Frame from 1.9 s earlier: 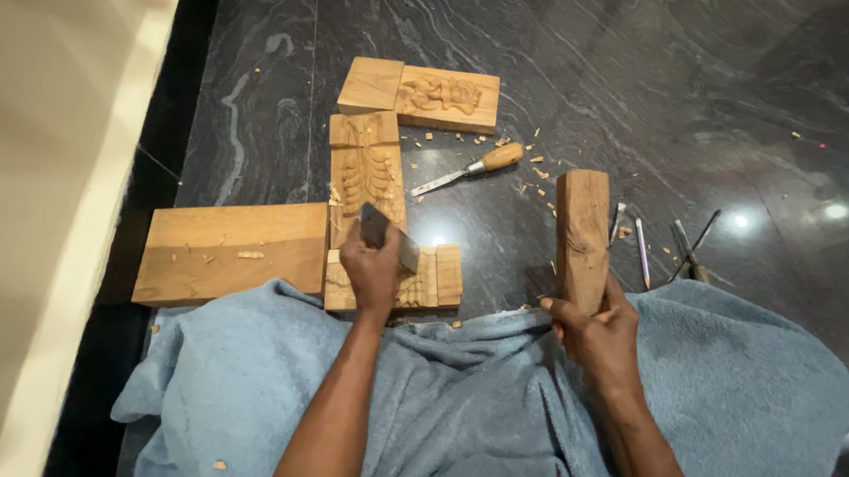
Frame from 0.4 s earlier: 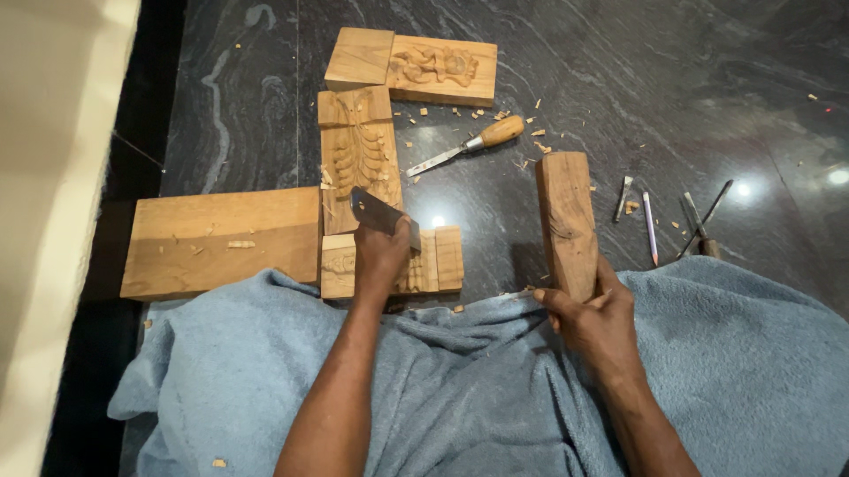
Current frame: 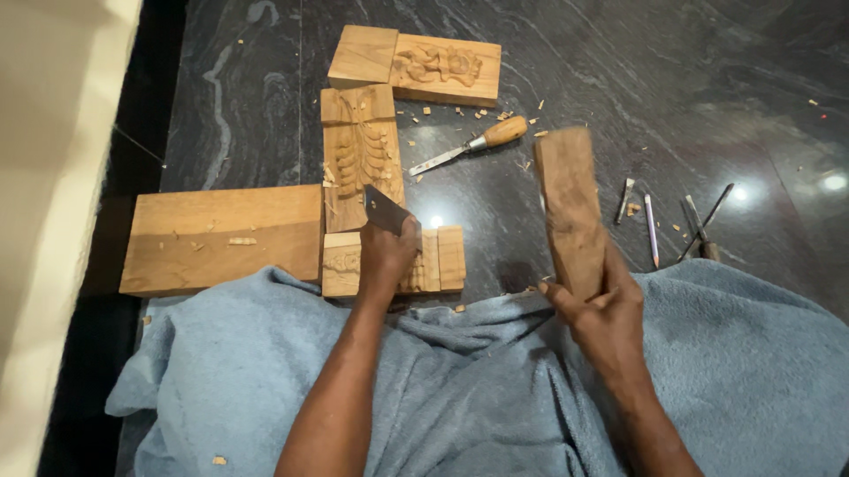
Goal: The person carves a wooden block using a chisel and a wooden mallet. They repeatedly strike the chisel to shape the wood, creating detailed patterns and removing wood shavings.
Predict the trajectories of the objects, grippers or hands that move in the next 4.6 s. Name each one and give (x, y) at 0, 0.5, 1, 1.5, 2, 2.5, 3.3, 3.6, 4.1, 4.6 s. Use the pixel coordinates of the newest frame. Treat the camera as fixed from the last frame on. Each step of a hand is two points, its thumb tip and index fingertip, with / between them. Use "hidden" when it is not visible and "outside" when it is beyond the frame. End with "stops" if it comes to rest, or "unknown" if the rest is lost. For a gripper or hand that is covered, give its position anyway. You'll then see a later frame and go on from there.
wooden mallet: (572, 212) (569, 190) (559, 182) (538, 104) (409, 177) (373, 123) (362, 71) (407, 53) (459, 67) (480, 64)
left hand: (411, 217)/(409, 216) (412, 217)/(409, 220) (415, 216)/(411, 220) (414, 216)/(408, 223) (417, 217)/(409, 222) (417, 217)/(405, 220) (422, 217)/(411, 221) (421, 220)/(410, 224) (421, 223)/(407, 229) (424, 224)/(418, 232)
right hand: (547, 284)/(587, 229) (542, 270)/(603, 198) (536, 268)/(596, 191) (511, 203)/(581, 122) (471, 177)/(445, 125) (437, 156)/(408, 76) (443, 141)/(436, 42) (472, 126)/(501, 11) (512, 147)/(552, 40) (500, 122)/(549, 9)

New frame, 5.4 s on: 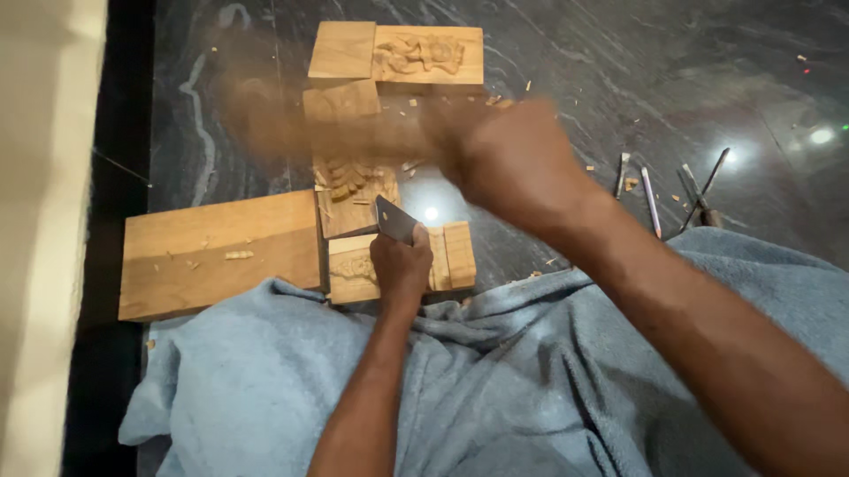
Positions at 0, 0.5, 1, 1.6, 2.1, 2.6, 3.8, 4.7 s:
wooden mallet: (358, 129) (394, 193) (360, 125) (602, 73) (574, 78) (513, 60) (501, 55) (385, 172)
right hand: (441, 135)/(439, 124) (456, 179)/(452, 156) (459, 159)/(459, 136) (569, 169)/(619, 139) (558, 175)/(608, 148) (521, 154)/(575, 127) (505, 134)/(562, 106) (474, 166)/(467, 141)

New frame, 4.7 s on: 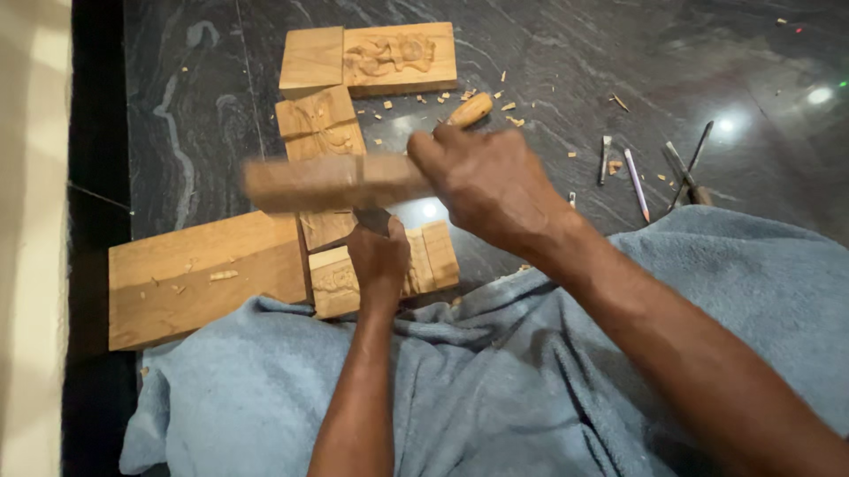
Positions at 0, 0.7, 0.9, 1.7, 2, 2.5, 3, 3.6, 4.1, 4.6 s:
wooden mallet: (352, 183) (312, 54) (333, 166) (451, 45) (459, 51) (435, 55) (367, 190) (353, 130) (347, 81) (574, 82)
wide flat dark metal chisel blade: (374, 221) (370, 216) (373, 220) (350, 217) (370, 216) (373, 216) (380, 225) (380, 217) (381, 218) (367, 223)
left hand: (394, 220)/(390, 223) (395, 220)/(392, 230) (397, 221)/(391, 225) (376, 211)/(376, 222) (395, 219)/(397, 232) (396, 219)/(395, 231) (399, 220)/(393, 227) (403, 220)/(398, 227) (403, 220)/(397, 228) (392, 225)/(387, 229)
right hand: (442, 169)/(430, 146) (419, 124)/(428, 77) (408, 151)/(411, 140) (473, 114)/(517, 37) (485, 108)/(523, 47) (471, 118)/(504, 36) (445, 180)/(438, 167) (444, 148)/(446, 125) (442, 149)/(460, 110) (538, 156)/(592, 123)

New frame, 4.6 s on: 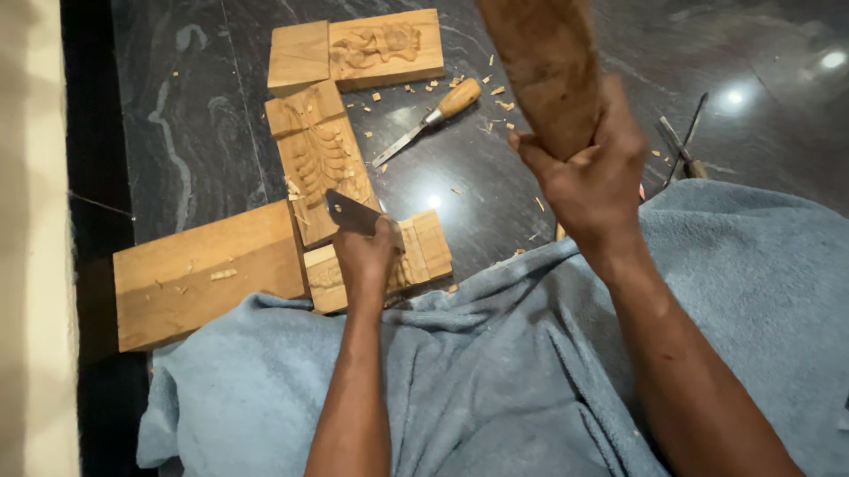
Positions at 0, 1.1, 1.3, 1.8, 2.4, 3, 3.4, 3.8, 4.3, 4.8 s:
wooden mallet: (544, 60) (362, 184) (311, 47) (326, 63) (490, 39) (362, 162) (395, 134) (429, 55) (345, 68) (419, 43)
wide flat dark metal chisel blade: (359, 217) (377, 222) (375, 218) (378, 220) (362, 215) (381, 213) (367, 214) (364, 212) (382, 208) (365, 210)
left hand: (383, 219)/(380, 222) (397, 220)/(393, 230) (398, 221)/(391, 229) (400, 222)/(390, 227) (383, 213)/(384, 220) (401, 215)/(393, 218) (387, 210)/(382, 217) stops
right hand: (515, 138)/(565, 100) (432, 158)/(426, 137) (426, 120)/(439, 67) (435, 148)/(447, 108) (494, 104)/(545, 61) (451, 162)/(441, 145) (470, 179)/(481, 148) (498, 131)/(528, 95) (446, 129)/(460, 93) (482, 107)/(516, 69)

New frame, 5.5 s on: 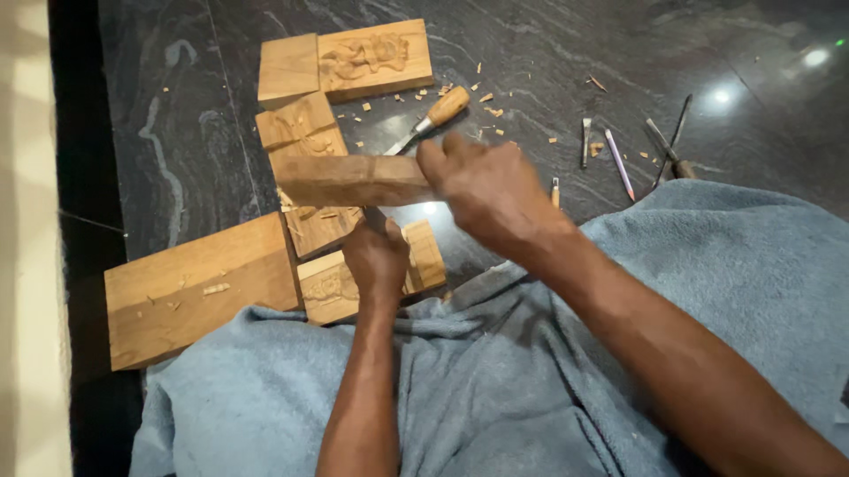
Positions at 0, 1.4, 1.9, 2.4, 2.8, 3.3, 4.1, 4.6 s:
wooden mallet: (365, 180) (463, 84) (456, 83) (429, 76) (407, 70) (332, 71) (408, 84) (348, 172)
wide flat dark metal chisel blade: (374, 219) (354, 237) (359, 232) (358, 219) (364, 226) (361, 234) (362, 229) (373, 230)
left hand: (390, 219)/(386, 225) (380, 233)/(377, 239) (384, 232)/(378, 238) (384, 227)/(376, 230) (387, 232)/(377, 234) (384, 233)/(379, 240) (384, 230)/(375, 234) (392, 231)/(386, 238)
right hand: (448, 168)/(436, 154) (513, 142)/(543, 115) (505, 149)/(539, 118) (462, 122)/(507, 85) (455, 119)/(490, 59) (443, 120)/(462, 86) (468, 132)/(507, 106) (438, 170)/(436, 156)

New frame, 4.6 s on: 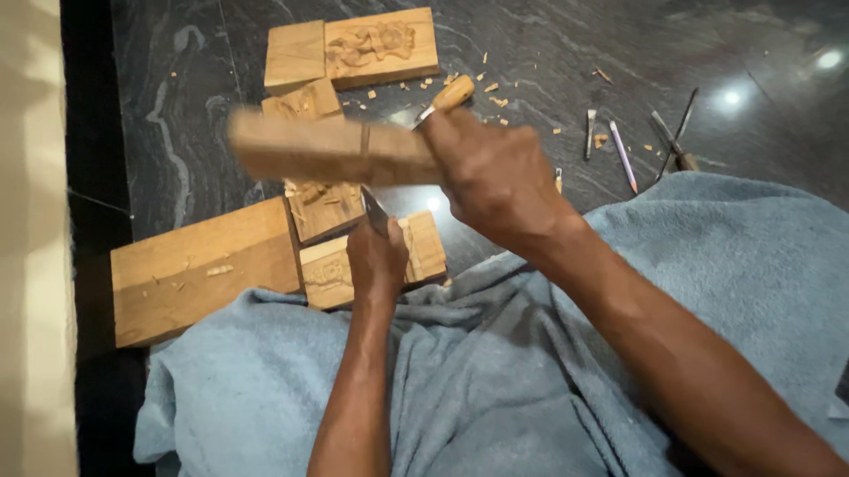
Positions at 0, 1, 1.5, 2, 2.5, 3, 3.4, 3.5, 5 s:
wooden mallet: (352, 151) (337, 105) (339, 64) (475, 52) (454, 46) (394, 165) (497, 51) (501, 48) (402, 66)
wide flat dark metal chisel blade: (377, 215) (376, 221) (381, 217) (329, 221) (371, 207) (378, 208) (365, 217) stops
left hand: (396, 216)/(390, 223) (395, 222)/(387, 229) (399, 221)/(384, 228) (351, 202)/(348, 206) (391, 206)/(383, 214) (397, 206)/(387, 216) (389, 217)/(386, 226) stops
right hand: (442, 151)/(440, 135) (435, 145)/(442, 106) (451, 125)/(459, 95) (481, 124)/(528, 90) (447, 114)/(488, 62) (473, 183)/(470, 158) (522, 107)/(563, 83) (528, 102)/(569, 73) (465, 127)/(506, 95)

